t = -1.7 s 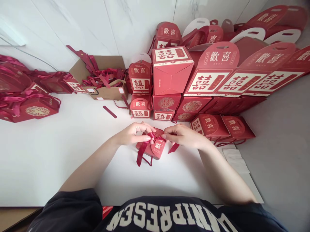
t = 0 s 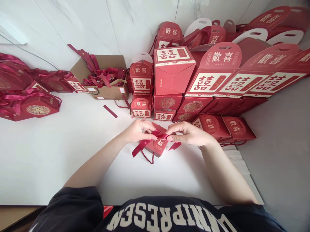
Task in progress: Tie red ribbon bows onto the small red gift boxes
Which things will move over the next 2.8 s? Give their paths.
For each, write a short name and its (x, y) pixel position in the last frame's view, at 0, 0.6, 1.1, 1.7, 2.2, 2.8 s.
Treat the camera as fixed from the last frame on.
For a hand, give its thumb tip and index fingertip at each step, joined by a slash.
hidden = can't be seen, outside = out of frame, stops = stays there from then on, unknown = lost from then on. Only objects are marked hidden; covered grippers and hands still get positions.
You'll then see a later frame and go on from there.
red satin ribbon: (157, 135) (150, 139) (156, 135) (156, 138) (153, 140) (157, 135)
left hand: (158, 140)/(158, 135) (159, 137)/(156, 139) (146, 134)/(138, 139) (149, 136)/(142, 142) (144, 144)/(139, 149) (157, 137)/(156, 140)
right hand: (169, 139)/(165, 141) (160, 138)/(152, 136) (176, 129)/(181, 139) (166, 143)/(174, 148) (166, 135)/(178, 138) (165, 135)/(177, 138)

